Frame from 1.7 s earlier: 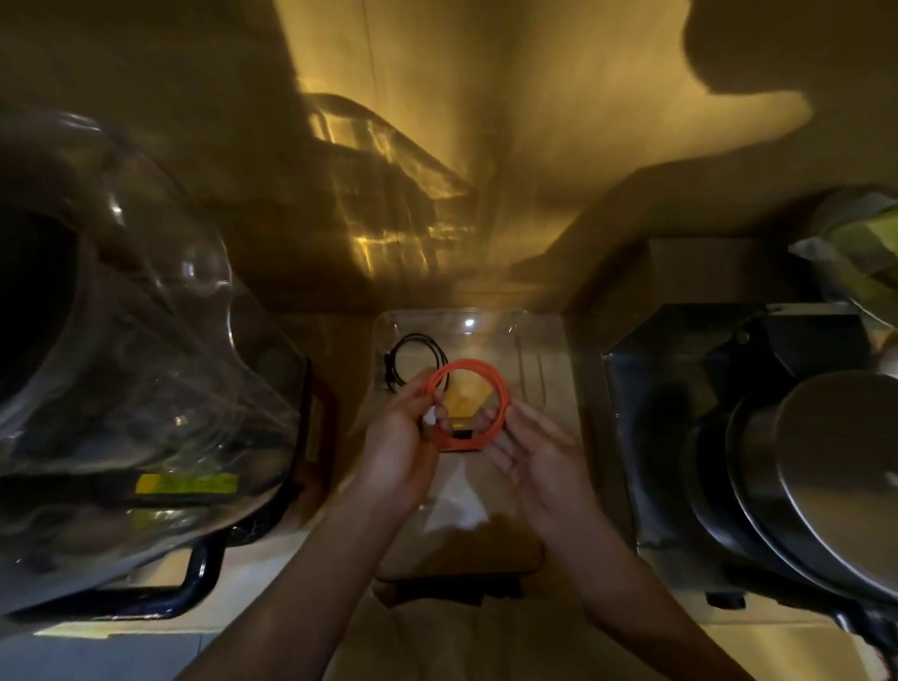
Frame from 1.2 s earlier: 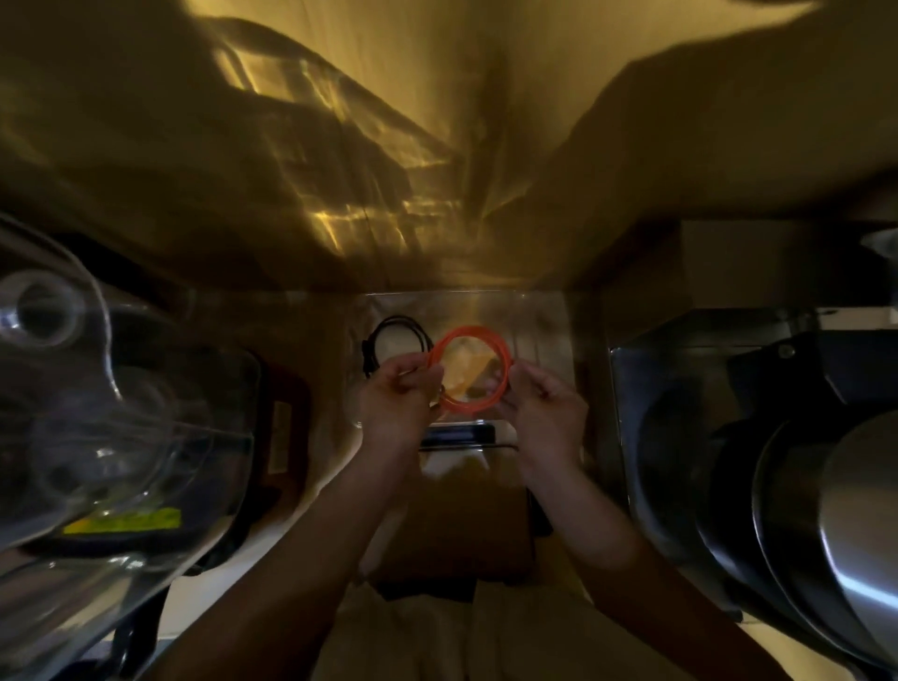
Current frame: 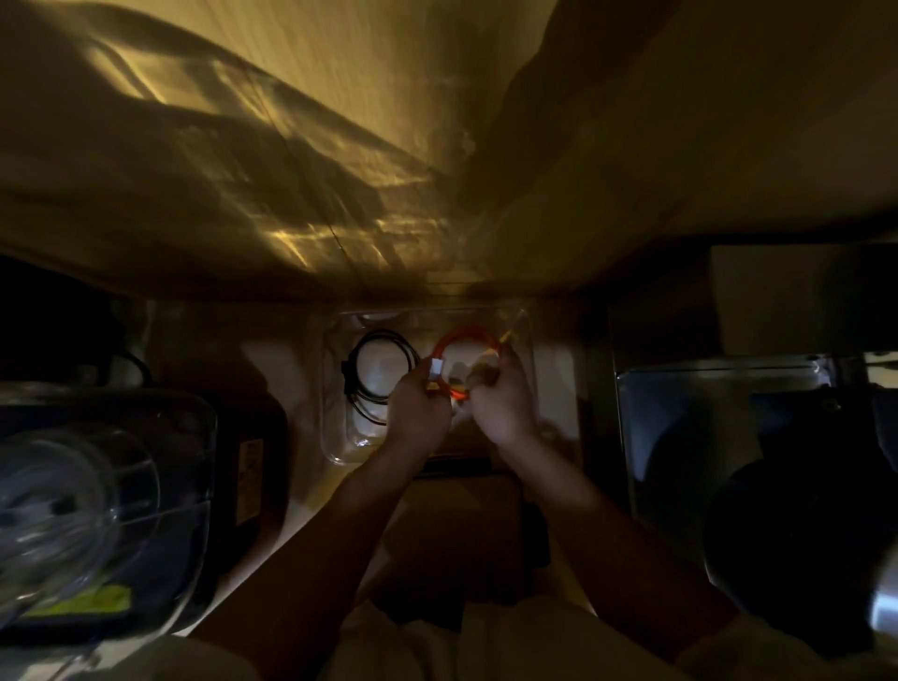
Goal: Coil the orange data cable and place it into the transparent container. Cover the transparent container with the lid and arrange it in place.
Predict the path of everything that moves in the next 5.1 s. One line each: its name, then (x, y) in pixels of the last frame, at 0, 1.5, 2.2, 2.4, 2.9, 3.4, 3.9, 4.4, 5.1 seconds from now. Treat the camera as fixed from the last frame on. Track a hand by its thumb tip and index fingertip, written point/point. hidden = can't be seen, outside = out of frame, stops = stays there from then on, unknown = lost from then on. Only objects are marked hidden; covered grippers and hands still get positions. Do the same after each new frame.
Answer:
left hand: (438, 392)/(452, 371) (440, 432)/(425, 382) (410, 605)/(370, 524) (401, 638)/(356, 554) (391, 652)/(344, 579) (391, 642)/(354, 575) (382, 632)/(359, 574) (373, 625)/(347, 568) (372, 623)/(343, 566)
right hand: (476, 367)/(497, 337) (463, 420)/(479, 365) (459, 596)/(509, 508) (470, 623)/(519, 535) (494, 627)/(534, 545) (495, 621)/(520, 553) (492, 609)/(516, 542) (503, 593)/(521, 540) (507, 585)/(518, 548)

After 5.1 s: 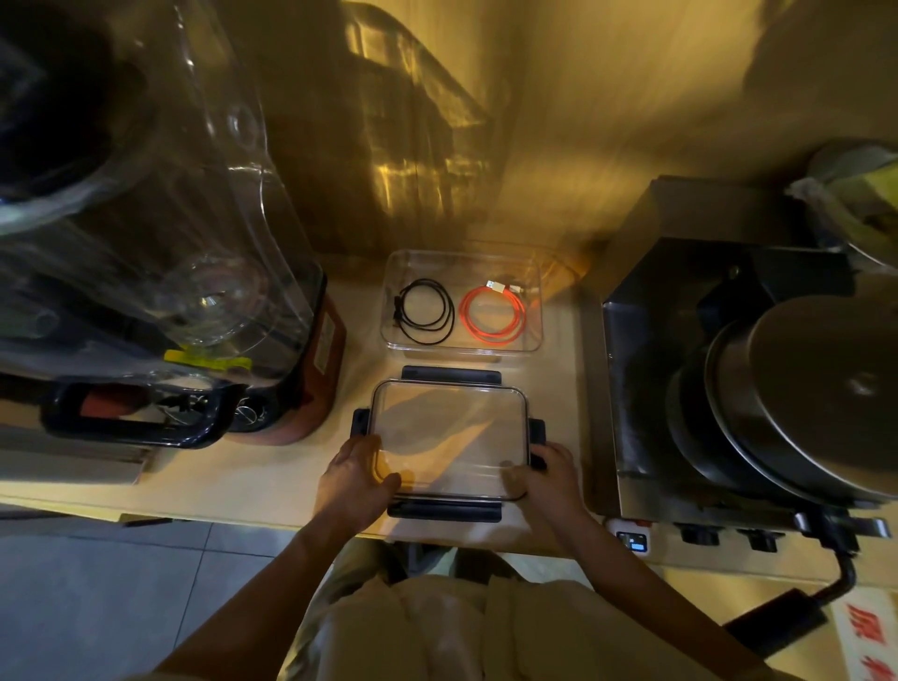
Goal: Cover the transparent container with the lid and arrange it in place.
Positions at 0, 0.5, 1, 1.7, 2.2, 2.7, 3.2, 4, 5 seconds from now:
clear lid with black latches: (449, 440) (450, 443) (449, 443) (455, 439) (451, 441) (451, 415) (467, 341) (478, 346) (468, 304)
left hand: (398, 476)/(379, 436) (398, 483)/(380, 440) (400, 484)/(382, 443) (404, 483)/(386, 446) (393, 465)/(373, 440) (355, 415)/(369, 414) (314, 343)/(344, 347) (325, 302)/(367, 296) (397, 277)/(380, 258)
right hand: (510, 470)/(521, 450) (526, 464)/(535, 447) (530, 462)/(521, 457) (545, 432)/(521, 440) (513, 435)/(511, 436) (528, 403)/(520, 395) (610, 319)/(564, 320) (603, 325)/(601, 284) (540, 297)/(555, 281)

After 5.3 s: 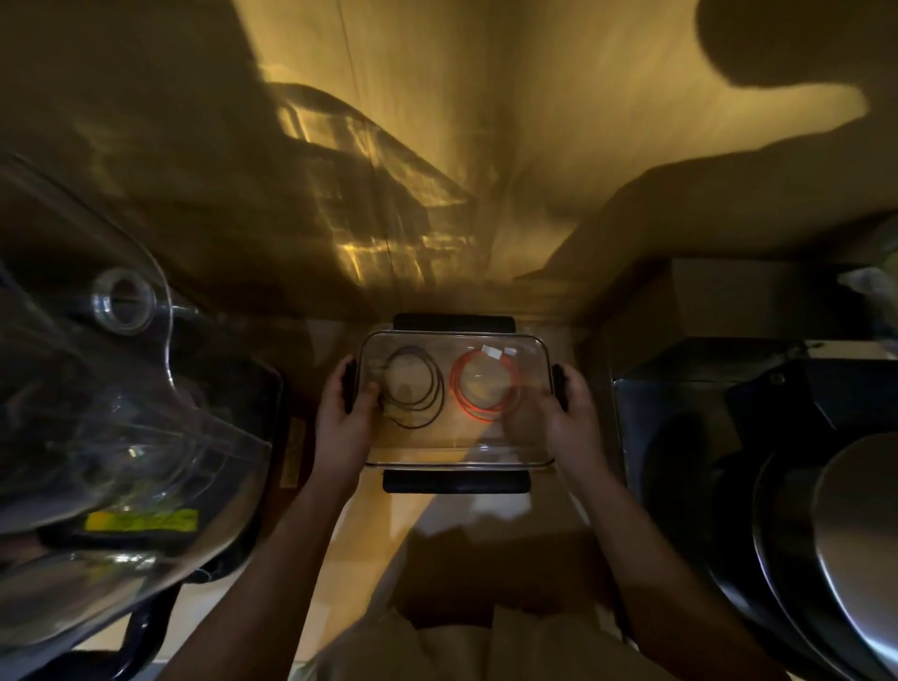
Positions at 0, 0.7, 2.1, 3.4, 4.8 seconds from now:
orange data cable: (485, 383) (487, 412) (499, 460) stops
clear lid with black latches: (455, 397) (456, 431) (464, 476) stops
transparent container: (455, 389) (456, 424) (464, 472) stops
left hand: (372, 384)/(353, 355) (366, 423)/(347, 392) (378, 467)/(370, 437) (452, 556)/(388, 467) (450, 565)/(389, 472)
right hand: (535, 386)/(546, 362) (536, 411)/(539, 386) (556, 455)/(553, 429) (496, 546)/(557, 452) (483, 564)/(548, 457)

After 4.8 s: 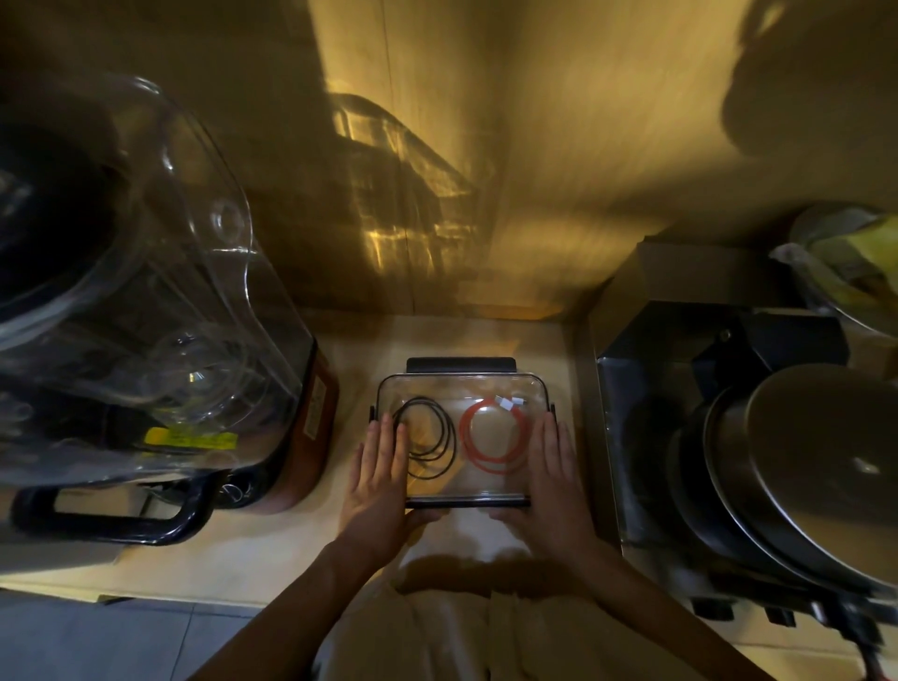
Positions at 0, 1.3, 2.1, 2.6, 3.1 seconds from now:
orange data cable: (495, 434) (495, 434) (495, 434) (494, 425) (494, 385)
clear lid with black latches: (463, 437) (463, 437) (463, 437) (462, 425) (461, 378)
transparent container: (463, 435) (463, 435) (463, 435) (462, 424) (461, 380)
left hand: (449, 508)/(398, 426) (454, 407)/(436, 367) (443, 463)/(432, 413) (439, 494)/(429, 442) (439, 433)/(432, 390)
right hand: (478, 510)/(539, 418) (474, 406)/(491, 367) (494, 450)/(509, 398) (497, 498)/(508, 440) (501, 436)/(507, 392)

